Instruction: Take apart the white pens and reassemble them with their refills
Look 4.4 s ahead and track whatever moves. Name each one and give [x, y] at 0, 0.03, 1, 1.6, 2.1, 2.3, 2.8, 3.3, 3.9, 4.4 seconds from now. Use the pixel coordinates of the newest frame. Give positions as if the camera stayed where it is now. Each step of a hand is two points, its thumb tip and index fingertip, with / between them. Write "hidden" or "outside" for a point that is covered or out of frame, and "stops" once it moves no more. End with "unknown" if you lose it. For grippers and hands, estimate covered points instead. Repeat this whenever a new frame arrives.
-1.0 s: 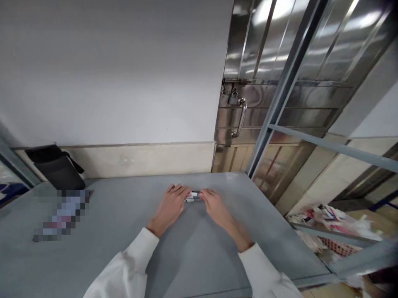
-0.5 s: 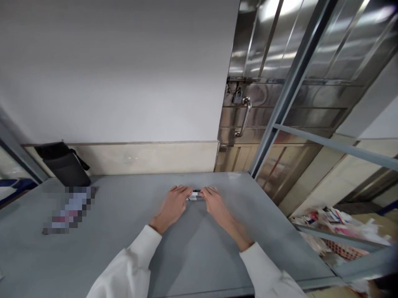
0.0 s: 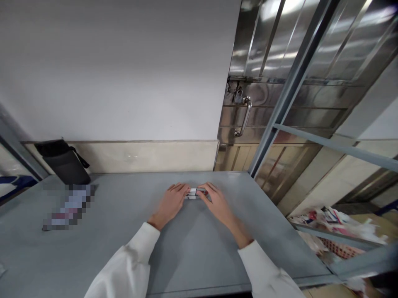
thin black pen refill: hidden hidden hidden hidden hidden hidden [199, 185] [198, 185] [201, 188] [209, 177]
small clear pen cap: hidden hidden hidden hidden [207, 187] [208, 185] [212, 183] [215, 183] hidden hidden
left hand: [188, 191]/[189, 194] [189, 191]/[190, 195] [190, 192]/[193, 195] [191, 193]/[195, 196] [190, 192]/[195, 193] [192, 191]/[197, 189] [190, 190]/[195, 187] [189, 189]/[194, 186] [192, 191]/[197, 187] [187, 187]/[192, 184]
right hand: [199, 193]/[198, 191] [200, 192]/[198, 192] [201, 192]/[198, 192] [203, 190]/[200, 191] [206, 190]/[204, 190] [207, 187]/[206, 185] [212, 182]/[210, 182] [215, 181]/[213, 182] [208, 186]/[205, 192] [221, 178]/[217, 183]

